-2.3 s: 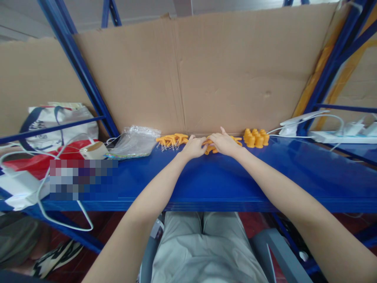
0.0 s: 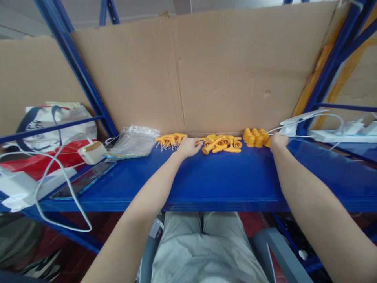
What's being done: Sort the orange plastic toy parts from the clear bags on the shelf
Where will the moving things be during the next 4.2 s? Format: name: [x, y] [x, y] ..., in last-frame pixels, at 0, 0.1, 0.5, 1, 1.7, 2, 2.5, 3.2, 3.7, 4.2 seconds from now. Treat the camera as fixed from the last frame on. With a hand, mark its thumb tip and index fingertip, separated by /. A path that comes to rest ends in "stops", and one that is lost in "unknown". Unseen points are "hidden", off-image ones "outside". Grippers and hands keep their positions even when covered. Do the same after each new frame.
orange T-handle corkscrew: [197, 143] [197, 143] [192, 134] [187, 130] [182, 134] [184, 134] [184, 134] [184, 134] hidden hidden
left hand: [201, 143]/[199, 145] [201, 143]/[199, 144] [194, 136]/[196, 136] [187, 135]/[189, 133] [187, 146]/[185, 139] [188, 147]/[185, 138] [188, 148]/[185, 139] [189, 146]/[189, 143] [202, 142]/[209, 136] [202, 143]/[204, 143]

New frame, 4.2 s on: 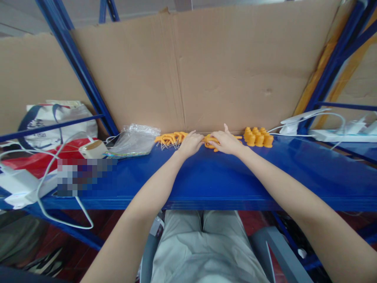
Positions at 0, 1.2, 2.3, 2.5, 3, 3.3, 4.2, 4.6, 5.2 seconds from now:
orange T-handle corkscrew: [206, 139] [205, 140] [198, 138] [196, 135] [187, 130] [180, 133] [179, 133] [179, 133] hidden
orange plastic cap: hidden [211, 140] hidden hidden [254, 146] stops
left hand: [203, 142]/[204, 142] [205, 142]/[206, 143] [199, 138]/[201, 138] [196, 136]/[198, 135] [188, 134]/[188, 131] [186, 138]/[184, 134] [183, 143]/[183, 136] [186, 143]/[185, 135] [207, 141]/[213, 131]

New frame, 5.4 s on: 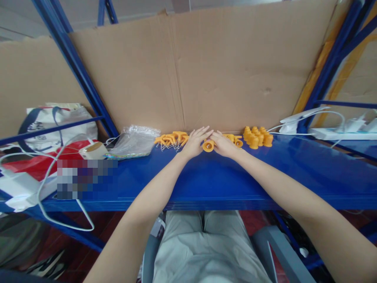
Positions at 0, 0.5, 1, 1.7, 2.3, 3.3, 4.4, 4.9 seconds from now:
orange T-handle corkscrew: [218, 136] [216, 133] [207, 135] [205, 140] [206, 141] [202, 141] [198, 140] [196, 135]
orange plastic cap: [209, 145] [224, 124] [215, 128] [211, 140] [210, 140] [210, 140] [263, 147] [263, 145]
left hand: [206, 142]/[213, 131] [211, 141]/[210, 135] [201, 138]/[208, 136] [206, 142]/[206, 144] [207, 142]/[206, 146] [205, 142]/[204, 145] [201, 140]/[202, 140] [196, 137]/[197, 137]
right hand: [210, 144]/[204, 142] [209, 128]/[203, 131] [204, 131]/[205, 128] [212, 141]/[208, 140] [212, 140]/[209, 141] [213, 141]/[210, 140] [259, 143]/[262, 142] unknown

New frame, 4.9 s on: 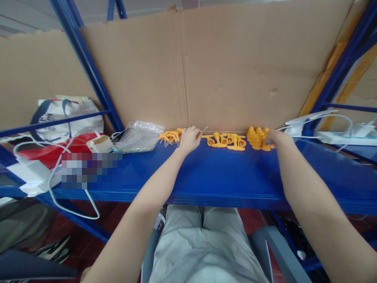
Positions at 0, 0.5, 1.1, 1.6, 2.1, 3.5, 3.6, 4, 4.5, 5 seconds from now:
orange T-handle corkscrew: [199, 133] [189, 128] [183, 130] [184, 129] [184, 129] hidden hidden hidden hidden hidden
orange T-handle corkscrew: hidden hidden hidden hidden [205, 138] [211, 137] [211, 138] [211, 139] [224, 121] [232, 127]
orange plastic cap: hidden hidden hidden hidden hidden hidden hidden hidden [234, 128] [240, 134]
left hand: [200, 134]/[200, 135] [188, 131]/[190, 129] [189, 137]/[187, 132] [187, 139]/[186, 131] [187, 139]/[187, 131] [205, 140]/[205, 141] [206, 140]/[206, 142] [208, 141]/[209, 142] [203, 147]/[203, 149] [196, 144]/[198, 143]

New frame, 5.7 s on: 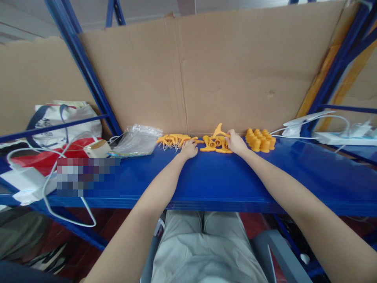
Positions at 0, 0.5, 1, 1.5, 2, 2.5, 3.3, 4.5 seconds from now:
orange T-handle corkscrew: [219, 130] [210, 135] [209, 140] [208, 140] [206, 140] [205, 140] [204, 141] [198, 142]
orange plastic cap: [227, 136] [220, 137] hidden hidden hidden hidden hidden [235, 133]
left hand: [196, 147]/[198, 147] [195, 137]/[198, 132] [207, 143]/[212, 141] [208, 143]/[207, 146] [208, 143]/[204, 147] [208, 143]/[203, 148] [209, 144]/[203, 148] [202, 140]/[195, 149]
right hand: [226, 137]/[225, 135] [220, 138]/[218, 136] [212, 143]/[209, 140] [213, 142]/[210, 142] [213, 143]/[209, 142] [213, 143]/[209, 142] [214, 144]/[210, 142] [233, 135]/[234, 133]

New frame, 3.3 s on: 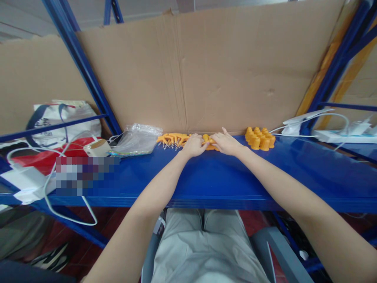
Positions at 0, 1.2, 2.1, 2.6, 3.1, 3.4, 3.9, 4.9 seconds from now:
orange T-handle corkscrew: [204, 140] [197, 141] [198, 141] [198, 141] [198, 137] [192, 130] [185, 135] hidden
orange plastic cap: hidden [234, 132] [240, 136] stops
left hand: [209, 142]/[203, 147] [201, 139]/[195, 148] [202, 140]/[195, 147] [202, 140]/[195, 147] [198, 139]/[197, 142] [193, 134]/[196, 133] [192, 144]/[189, 135] [195, 139]/[197, 135]
right hand: [213, 143]/[209, 141] [233, 133]/[233, 132] [235, 141]/[234, 142] [235, 142]/[236, 139] [232, 142]/[235, 142] [232, 142]/[234, 142] [232, 142]/[233, 143] [225, 141]/[226, 142]

